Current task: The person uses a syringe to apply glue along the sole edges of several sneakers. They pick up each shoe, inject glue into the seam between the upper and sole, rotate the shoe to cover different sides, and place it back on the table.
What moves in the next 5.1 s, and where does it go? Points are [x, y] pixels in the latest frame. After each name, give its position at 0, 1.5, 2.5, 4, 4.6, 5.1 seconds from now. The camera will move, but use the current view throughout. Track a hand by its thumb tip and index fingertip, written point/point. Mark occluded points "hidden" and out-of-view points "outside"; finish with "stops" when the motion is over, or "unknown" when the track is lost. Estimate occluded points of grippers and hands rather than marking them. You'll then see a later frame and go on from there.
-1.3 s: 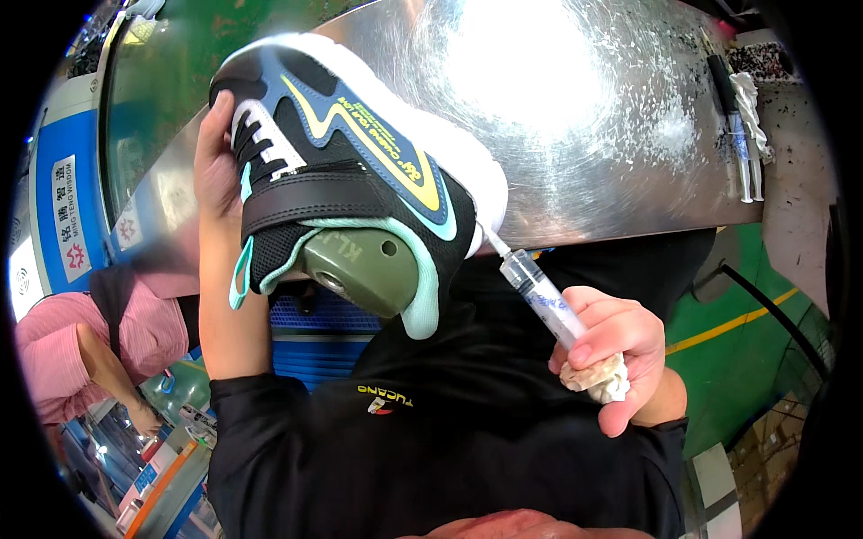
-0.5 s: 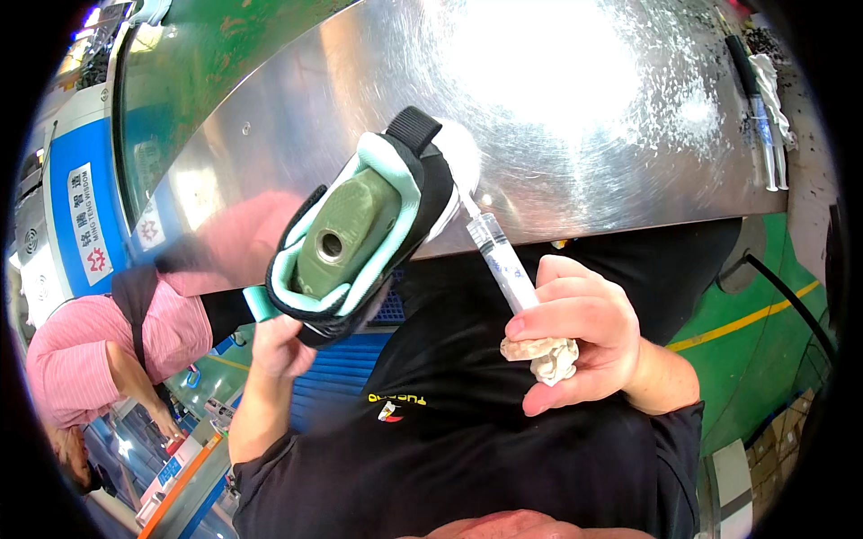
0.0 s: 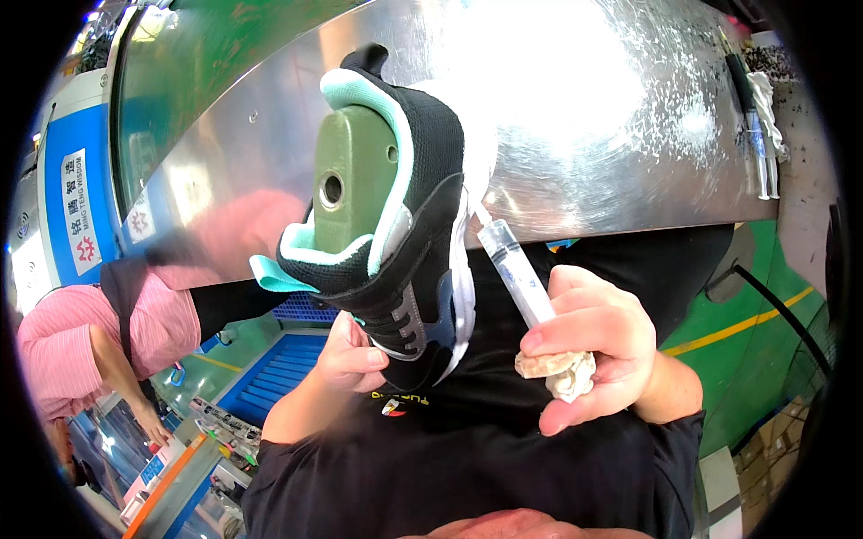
black sneaker with mint collar and white sole: [394, 222] [480, 208] [483, 154] [439, 231] [434, 226] [439, 220]
clear glue syringe with wrapped plunger: [523, 286] [669, 422] [628, 368] [635, 327] [613, 353] [628, 404]
left hand: [390, 361]/[415, 272] [562, 299]/[603, 253] [598, 252]/[635, 218] [462, 316]/[500, 318] [435, 308]/[475, 303] [429, 310]/[472, 304]
right hand: [531, 433]/[524, 347] [595, 536]/[633, 478] [577, 411]/[596, 407] [732, 500]/[685, 391] [665, 530]/[627, 409] outside/[620, 468]

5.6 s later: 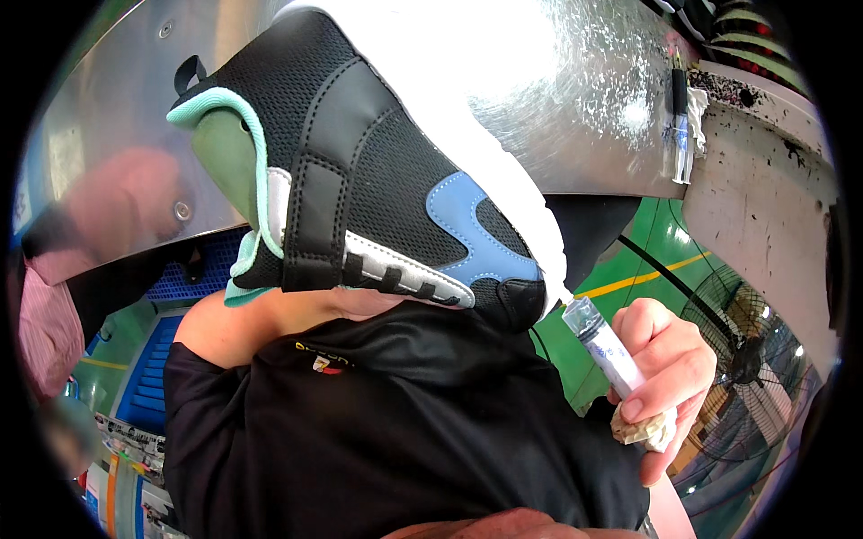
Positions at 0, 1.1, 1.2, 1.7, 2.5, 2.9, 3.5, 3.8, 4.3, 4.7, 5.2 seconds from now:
black sneaker with mint collar and white sole: [378, 168] [370, 186] [369, 186] [364, 183] [355, 145] [303, 129] [302, 124] [295, 132] [298, 148] [301, 150] [333, 111]
clear glue syringe with wrapped plunger: [611, 358] [586, 247] [575, 238] [559, 243] [679, 158] [635, 159] [629, 149] [626, 147] [631, 160] [630, 179] [615, 142]
left hand: [392, 282]/[435, 268] [420, 276]/[461, 257] [413, 273]/[453, 251] [400, 273]/[441, 249] [389, 320]/[414, 263] [296, 307]/[332, 222] [286, 314]/[333, 221] [281, 315]/[326, 227] [276, 329]/[305, 226] [276, 331]/[286, 221] [269, 320]/[294, 207]
right hand: [635, 489]/[625, 414] [705, 401]/[646, 311] [703, 402]/[628, 302] [678, 417]/[597, 305] [739, 289]/[689, 185] [685, 248]/[632, 162] [638, 235]/[615, 155] [626, 239]/[613, 154] [645, 250]/[623, 166] [653, 296]/[625, 191] [586, 236]/[604, 157]

